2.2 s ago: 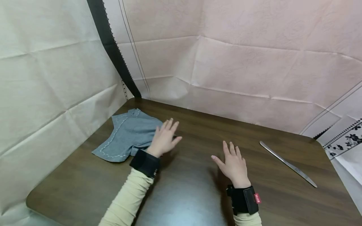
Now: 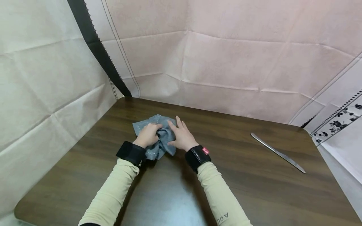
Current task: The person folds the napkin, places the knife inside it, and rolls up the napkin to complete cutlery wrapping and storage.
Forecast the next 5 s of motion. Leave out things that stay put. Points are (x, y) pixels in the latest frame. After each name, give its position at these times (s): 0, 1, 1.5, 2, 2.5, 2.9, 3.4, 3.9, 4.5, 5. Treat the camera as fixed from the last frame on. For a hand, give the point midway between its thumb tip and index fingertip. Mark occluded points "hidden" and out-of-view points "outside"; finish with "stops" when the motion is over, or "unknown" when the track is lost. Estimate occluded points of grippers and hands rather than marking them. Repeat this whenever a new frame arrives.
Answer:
blue-gray cloth napkin: (157, 136) (205, 148) (205, 149) (203, 151) (200, 151) (198, 150) (199, 156) (200, 156) (207, 151) (206, 150)
left hand: (159, 130) (204, 139) (211, 151) (181, 141) (177, 142) (177, 135) (166, 129) (157, 125) (157, 115) (164, 113)
right hand: (167, 132) (215, 142) (222, 154) (217, 151) (194, 138) (196, 139) (229, 142) (240, 150) (253, 135) (248, 125)

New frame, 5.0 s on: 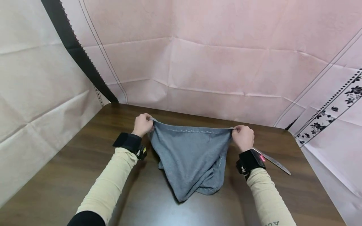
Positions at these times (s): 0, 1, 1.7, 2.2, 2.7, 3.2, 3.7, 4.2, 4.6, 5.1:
blue-gray cloth napkin: (192, 156) (192, 152) (190, 151) (193, 151) (193, 150) (193, 149) (196, 151) (196, 151) (200, 155) (205, 161)
left hand: (150, 119) (162, 135) (157, 140) (167, 160) (158, 162) (160, 158) (173, 151) (170, 159) (167, 152) (170, 143)
right hand: (234, 128) (215, 138) (217, 146) (210, 164) (212, 168) (214, 167) (180, 180) (186, 184) (203, 206) (219, 222)

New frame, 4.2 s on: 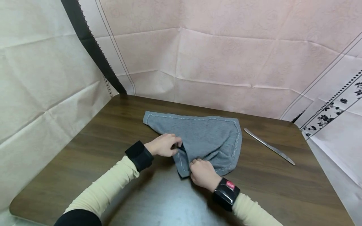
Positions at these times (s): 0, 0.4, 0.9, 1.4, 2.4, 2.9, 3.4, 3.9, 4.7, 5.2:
blue-gray cloth napkin: (203, 141) (206, 145) (211, 150) (214, 154) (214, 155) (208, 156) (202, 158) (201, 159) (198, 158) (198, 158)
left hand: (177, 149) (174, 142) (177, 133) (179, 143) (190, 153) (171, 166) (159, 181) (164, 170) (139, 177) (151, 162)
right hand: (193, 172) (209, 191) (224, 206) (224, 194) (217, 148) stops

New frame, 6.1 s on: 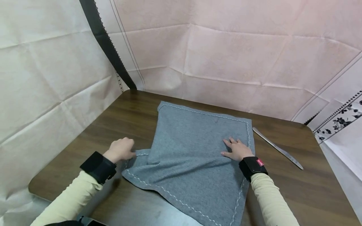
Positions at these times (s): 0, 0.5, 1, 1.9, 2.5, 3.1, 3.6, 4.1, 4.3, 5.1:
blue-gray cloth napkin: (198, 156) (196, 155) (192, 155) (190, 154) (193, 152) (192, 151) (191, 150) (195, 151) stops

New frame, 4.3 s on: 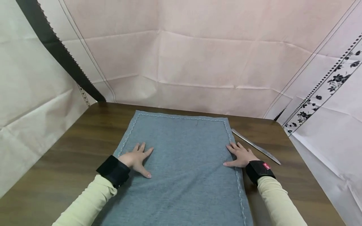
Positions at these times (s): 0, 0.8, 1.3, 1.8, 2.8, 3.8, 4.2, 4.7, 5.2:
blue-gray cloth napkin: (178, 163) (178, 163) (178, 163) (178, 163) (182, 164) (189, 161) (193, 157) (197, 152) (201, 148)
left hand: (150, 161) (157, 180) (133, 186) (97, 198) (137, 169) (155, 183) (165, 180) (173, 175) (177, 172)
right hand: (224, 155) (201, 185) (203, 192) unknown

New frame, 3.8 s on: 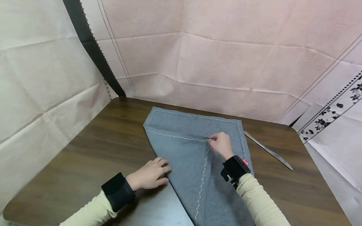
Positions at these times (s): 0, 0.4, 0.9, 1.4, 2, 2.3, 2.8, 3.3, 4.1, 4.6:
blue-gray cloth napkin: (201, 158) (205, 154) (209, 151) (213, 147) (214, 147) (214, 146) (212, 146) (206, 147) (198, 149) (197, 150)
left hand: (169, 175) (178, 173) (186, 170) (189, 167) unknown
right hand: (207, 140) (222, 131) (234, 127) (241, 123) (239, 122) (229, 139) (227, 147) (222, 148) (215, 144) (237, 182)

